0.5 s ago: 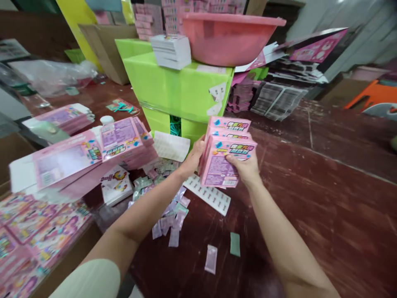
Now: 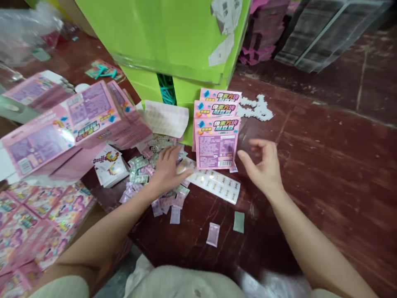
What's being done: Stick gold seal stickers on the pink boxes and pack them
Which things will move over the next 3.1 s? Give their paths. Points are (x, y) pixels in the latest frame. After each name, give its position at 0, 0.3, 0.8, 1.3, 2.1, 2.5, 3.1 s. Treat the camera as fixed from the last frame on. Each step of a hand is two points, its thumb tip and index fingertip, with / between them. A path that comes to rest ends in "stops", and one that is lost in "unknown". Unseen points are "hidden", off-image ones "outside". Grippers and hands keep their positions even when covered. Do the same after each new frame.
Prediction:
stack of five pink boxes: (99, 114) (99, 114) (99, 114) (99, 114) (115, 121) (117, 122) (136, 123)
gold seal sticker sheet: (212, 182) (210, 187) (195, 188) (179, 193) (192, 195) stops
left hand: (192, 168)/(183, 145) (191, 185)/(189, 167) (174, 195)/(175, 184) (16, 138)/outside (95, 167)/(92, 158) (99, 136)/(107, 132) (114, 136)/(124, 137)
right hand: (238, 153)/(250, 136) (226, 197)/(231, 190) (197, 202)/(197, 199) (157, 174)/(154, 167) (147, 109)/(146, 116) (126, 92)/(121, 116) (132, 102)/(130, 120)

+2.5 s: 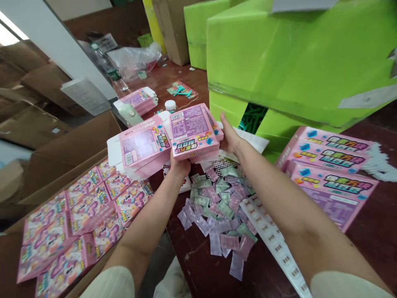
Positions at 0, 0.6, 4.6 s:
stack of five pink boxes: (195, 132) (231, 144) hidden
left hand: (179, 142)/(186, 140) (208, 151)/(215, 153) unknown
right hand: (221, 109)/(201, 128) (249, 126)/(228, 139) unknown

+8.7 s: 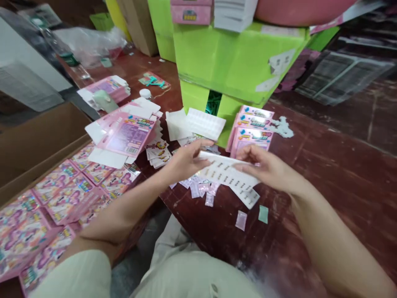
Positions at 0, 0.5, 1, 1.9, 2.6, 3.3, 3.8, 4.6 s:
gold seal sticker sheet: (226, 171) (270, 206) (261, 189) (266, 174) (261, 155) (263, 142) (262, 138) (264, 136)
left hand: (208, 161)/(212, 143) (250, 180)/(241, 178) (242, 166)/(238, 166) (246, 153)/(240, 157) (253, 136)/(248, 141) (255, 124)/(246, 130) (249, 118)/(240, 127) (249, 117)/(239, 127)
right hand: (236, 165)/(239, 161) (275, 198)/(270, 191) (257, 179)/(262, 179) (271, 159)/(266, 161) (258, 126)/(258, 125) (261, 129)/(262, 137) (260, 113)/(262, 115) (268, 103)/(268, 106)

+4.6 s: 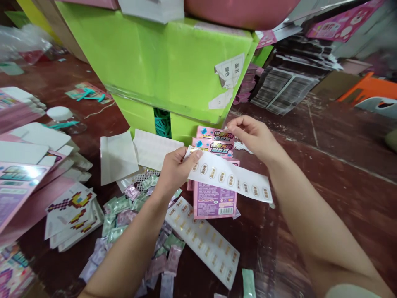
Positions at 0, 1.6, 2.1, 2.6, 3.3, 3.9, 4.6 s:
stack of three pink boxes: (215, 175) outside outside hidden outside stops

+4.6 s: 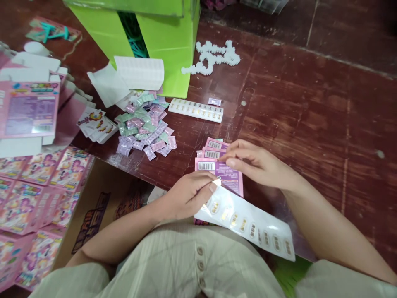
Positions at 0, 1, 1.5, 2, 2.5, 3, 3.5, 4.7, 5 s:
gold seal sticker sheet: (245, 220) (248, 225) (245, 213) (198, 152) (192, 147) (191, 146) (196, 149) (169, 145) (172, 148)
left hand: (217, 185)/(221, 196) (223, 185)/(216, 198) (213, 173)/(205, 190) unknown
right hand: (224, 166)/(219, 166) (223, 150)/(225, 148) (225, 147)/(222, 147) (257, 144)/(265, 135) (245, 149)/(245, 141) (246, 145)/(243, 143) (246, 146)/(244, 149) (231, 135)/(231, 134) (225, 141)/(226, 139)

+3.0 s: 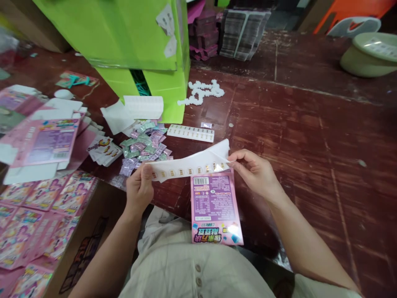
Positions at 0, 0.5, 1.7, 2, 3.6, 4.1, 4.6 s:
stack of three pink boxes: (215, 203) (215, 203) (215, 203) (215, 203) (205, 200) (91, 254) outside
gold seal sticker sheet: (189, 165) (193, 167) (169, 165) (172, 167) (119, 124) stops
left hand: (150, 166)/(158, 172) (147, 164)/(156, 171) (141, 165)/(142, 168) (143, 164)/(145, 167) (157, 185)/(162, 167) outside/(95, 192) unknown
right hand: (232, 162)/(229, 160) (230, 162)/(229, 165) (221, 154)/(222, 153) (218, 159)/(219, 157) (212, 179)/(201, 166) unknown

